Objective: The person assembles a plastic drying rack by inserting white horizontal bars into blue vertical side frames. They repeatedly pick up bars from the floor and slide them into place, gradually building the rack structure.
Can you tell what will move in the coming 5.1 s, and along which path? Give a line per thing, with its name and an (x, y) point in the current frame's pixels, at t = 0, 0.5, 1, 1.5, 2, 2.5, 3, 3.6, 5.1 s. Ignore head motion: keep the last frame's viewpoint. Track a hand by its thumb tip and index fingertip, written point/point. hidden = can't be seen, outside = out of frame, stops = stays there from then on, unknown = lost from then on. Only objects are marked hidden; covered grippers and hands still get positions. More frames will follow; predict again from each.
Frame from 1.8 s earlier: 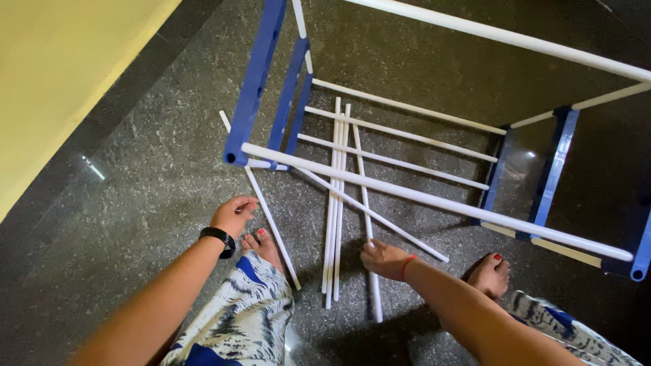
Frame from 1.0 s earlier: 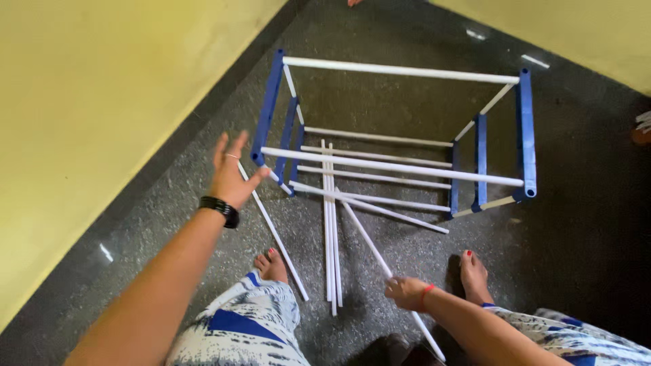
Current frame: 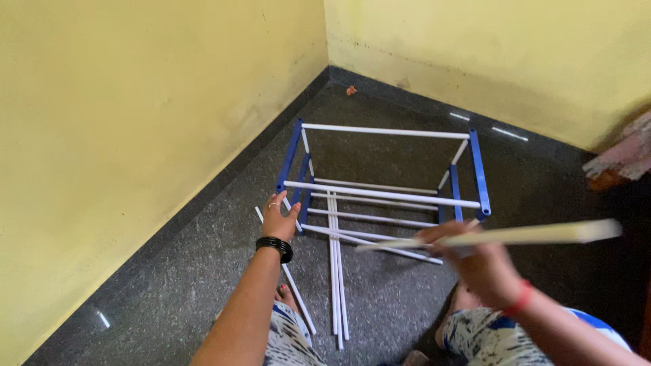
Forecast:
white plastic bar: (473, 238) (472, 122) (396, 164) (432, 180) (420, 182) (418, 186) (418, 184) (412, 185) (374, 186)
blue and white plastic rack: (379, 180) (384, 194) (395, 206) (396, 206) (398, 206) (398, 206) (398, 206) (400, 206) (357, 204)
left hand: (299, 206)/(285, 193) (293, 184)/(275, 172) (293, 200)/(281, 183) (296, 201)/(289, 181) (298, 202)/(290, 183) (298, 203)/(290, 185) (298, 204)/(291, 185) (299, 206)/(292, 186) (402, 189)/(406, 178)
right hand: (433, 248)/(428, 244) (442, 131)/(433, 135) (363, 178)/(353, 164) (366, 186)/(360, 177) (357, 187)/(353, 180) (358, 189)/(354, 182) (356, 189)/(354, 181) (355, 189)/(351, 186) (471, 199)/(477, 185)

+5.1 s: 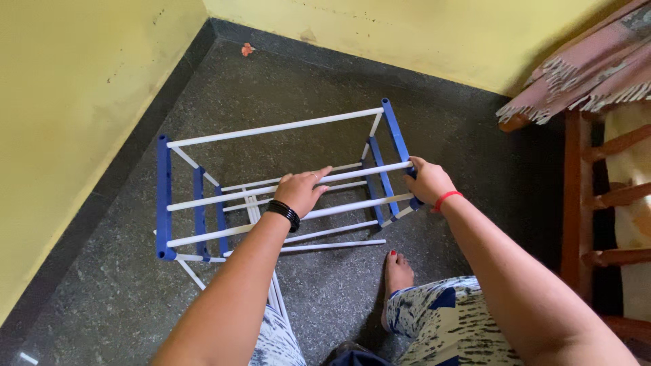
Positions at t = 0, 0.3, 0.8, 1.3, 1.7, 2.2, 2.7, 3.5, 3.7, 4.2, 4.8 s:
white plastic bar: (292, 186) (293, 181) (291, 185) (285, 180) (279, 177) (287, 186) (301, 186) (316, 187) (316, 187) (291, 187) (283, 182)
blue and white plastic rack: (290, 189) (291, 190) (290, 187) (287, 190) (283, 191) (286, 188) (303, 188) (309, 186) (309, 188) (294, 186) (285, 187)
left hand: (326, 185)/(330, 168) (323, 176)/(330, 167) (323, 179)/(329, 173) (312, 171)/(321, 166) (306, 167)/(316, 159) (309, 183)/(315, 170) (170, 212)/(155, 205) (185, 223)/(172, 205) (184, 223)/(170, 204) (278, 191)/(274, 159) (325, 174)/(332, 167)
right hand: (407, 179)/(412, 158) (409, 182)/(412, 163) (411, 181)/(414, 163) (403, 179)/(406, 162) (399, 182)/(401, 161) (402, 184)/(407, 167) (331, 190)/(322, 167) (326, 192)/(320, 185) (323, 191)/(321, 188) (396, 159)/(412, 133) (404, 182)/(405, 162)

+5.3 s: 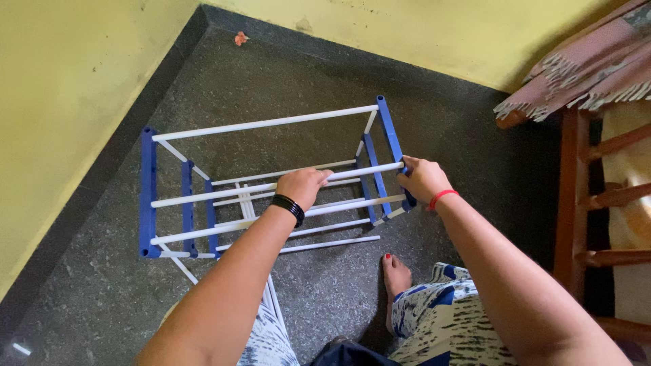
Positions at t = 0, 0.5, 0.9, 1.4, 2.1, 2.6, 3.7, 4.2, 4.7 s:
white plastic bar: (279, 186) (287, 187) (302, 187) (311, 193) (314, 187) (275, 186) (278, 168) (273, 165) (263, 184)
blue and white plastic rack: (279, 184) (285, 185) (302, 185) (307, 191) (310, 186) (283, 183) (285, 181) (284, 181) (278, 184)
left hand: (323, 179)/(329, 175) (234, 186)/(217, 152) (170, 213)/(155, 196) (176, 215)/(164, 196) (180, 222)/(166, 201) (237, 193)/(222, 163) (342, 143)/(351, 135) (340, 132)/(344, 132) (336, 155)/(338, 156)
right hand: (400, 178)/(401, 156) (355, 190)/(350, 161) (307, 196)/(296, 182) (311, 195)/(306, 189) (310, 192)/(310, 187) (357, 149)/(362, 125) (405, 171)/(410, 148) stops

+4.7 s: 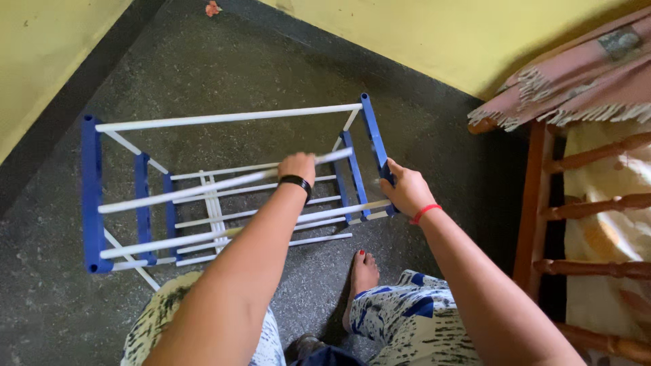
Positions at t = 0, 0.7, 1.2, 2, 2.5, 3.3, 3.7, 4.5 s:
white plastic bar: (228, 184) (248, 191) (247, 192) (245, 191) (244, 190) (240, 190) (238, 190) (242, 195)
left hand: (311, 158)/(313, 159) (329, 176)/(336, 174) (327, 177)/(334, 176) (324, 178)/(333, 174) (324, 176)/(329, 174) (321, 175)/(325, 177) (323, 181)/(326, 172) (321, 183)/(317, 186)
right hand: (384, 182)/(390, 157) (382, 179)/(391, 162) (379, 175)/(386, 174) (380, 174)/(378, 175) (381, 178)/(377, 175) (374, 180)/(374, 178) (373, 180)/(376, 177) (381, 161)/(366, 163)

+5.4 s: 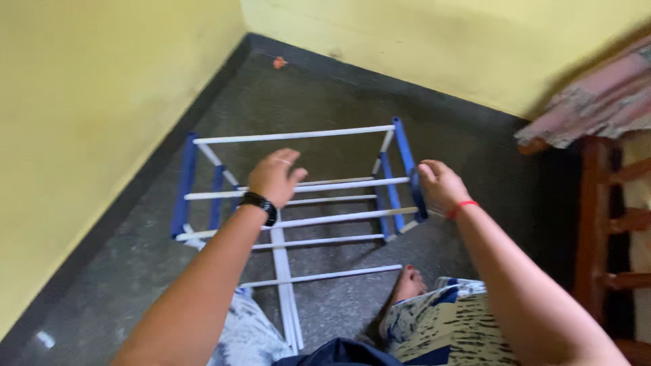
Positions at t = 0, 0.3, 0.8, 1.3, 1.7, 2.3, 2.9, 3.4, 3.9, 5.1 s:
blue and white plastic rack: (300, 190) (311, 193) (314, 191) (317, 188) (321, 187) (324, 186) (330, 193) (326, 198) (319, 191) (329, 187)
left hand: (302, 171)/(296, 154) (166, 198)/(164, 189) (212, 228)/(191, 201) (204, 222)/(194, 205) (207, 223)/(195, 206) (213, 228)/(200, 210) (220, 235)/(206, 221) (195, 178)/(192, 190) (194, 172)/(200, 186) (171, 198)/(157, 186)
right hand: (419, 166)/(421, 162) (341, 207)/(338, 193) (289, 225)/(282, 210) (288, 220)/(282, 210) (291, 217)/(283, 208) (291, 217)/(282, 209) (282, 225)/(281, 221) (433, 145)/(424, 145) (430, 164)/(424, 156) (333, 286)/(334, 281)

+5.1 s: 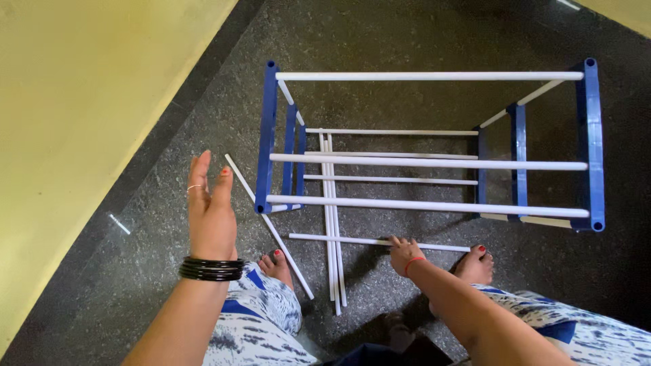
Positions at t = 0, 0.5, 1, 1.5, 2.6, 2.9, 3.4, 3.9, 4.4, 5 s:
white plastic bar: (379, 242) (392, 255) (459, 215) (482, 125) (476, 134) (490, 152) (481, 141) (448, 128) (434, 127) (411, 131)
blue and white plastic rack: (415, 150) (415, 150) (415, 150) (424, 164) (424, 166) (425, 166) (424, 167) (424, 166) (424, 167) (399, 168)
left hand: (227, 171)/(208, 150) (243, 161)/(225, 141) (199, 152)/(184, 132) (278, 157)/(256, 134) (273, 159)/(260, 132) (272, 159)/(258, 132) (272, 159)/(259, 131) (273, 160)/(260, 134) (321, 144)/(296, 104) (455, 133)/(462, 120)
right hand: (395, 261)/(396, 254) (400, 260)/(389, 260) (493, 206)/(468, 189) (486, 128)/(474, 119) (470, 135)/(461, 125) (468, 146)/(463, 138) (464, 140)/(461, 135) (447, 128)/(443, 128) (449, 129)/(449, 104) (566, 145)/(585, 121)

